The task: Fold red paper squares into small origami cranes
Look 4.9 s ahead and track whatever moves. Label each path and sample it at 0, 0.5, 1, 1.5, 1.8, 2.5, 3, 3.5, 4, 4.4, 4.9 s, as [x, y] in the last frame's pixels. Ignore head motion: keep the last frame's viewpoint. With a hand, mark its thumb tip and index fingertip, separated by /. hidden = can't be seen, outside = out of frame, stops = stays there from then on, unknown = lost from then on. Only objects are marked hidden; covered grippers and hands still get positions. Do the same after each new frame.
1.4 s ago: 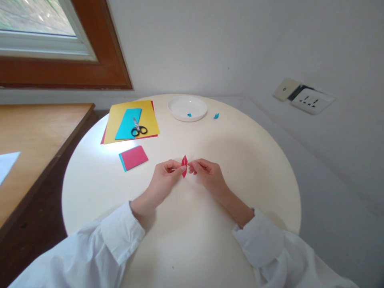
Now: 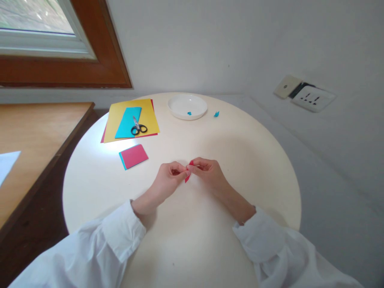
folded red origami paper: [189, 171] [188, 171] [185, 163] [187, 163] stops
left hand: [191, 171]/[187, 179] [193, 172]/[187, 179] [189, 164]/[188, 168] [189, 165]/[191, 164] [189, 165]/[185, 165] [189, 165]/[186, 164] [190, 165]/[191, 163] [189, 165]/[193, 164] stops
right hand: [187, 167]/[189, 174] [189, 163]/[191, 169] [187, 167]/[187, 167] [187, 166]/[191, 164] [187, 167]/[188, 165] [188, 167]/[188, 166] [189, 165]/[188, 165] [190, 162]/[191, 161] [190, 164]/[190, 164] stops

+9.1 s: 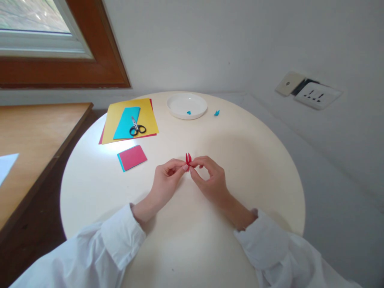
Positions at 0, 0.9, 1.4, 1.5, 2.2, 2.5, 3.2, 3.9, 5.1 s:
left hand: [190, 166]/[191, 169] [189, 166]/[190, 168] [189, 166]/[188, 170] [189, 167]/[188, 170] [188, 166]/[187, 167] [189, 165]/[178, 163] [190, 165]/[179, 164] [192, 169]/[191, 172] [193, 177]/[192, 176]

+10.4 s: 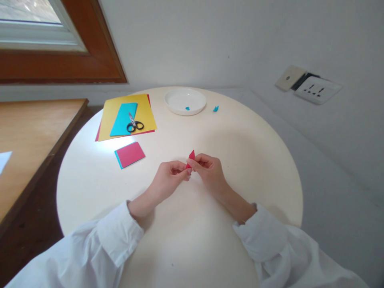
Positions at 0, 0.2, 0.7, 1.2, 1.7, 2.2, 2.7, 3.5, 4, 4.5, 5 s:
left hand: [192, 170]/[191, 178] [192, 169]/[190, 179] [194, 172]/[191, 179] [193, 168]/[191, 174] [190, 166]/[186, 171] [187, 162]/[185, 167] [186, 162]/[181, 162] [188, 164]/[183, 163] stops
right hand: [189, 161]/[192, 169] [189, 160]/[192, 168] [190, 158]/[193, 167] [190, 159]/[194, 168] [187, 162]/[189, 168] [186, 163]/[186, 164] [184, 164]/[190, 161] [185, 163]/[189, 161] [187, 165]/[188, 162] stops

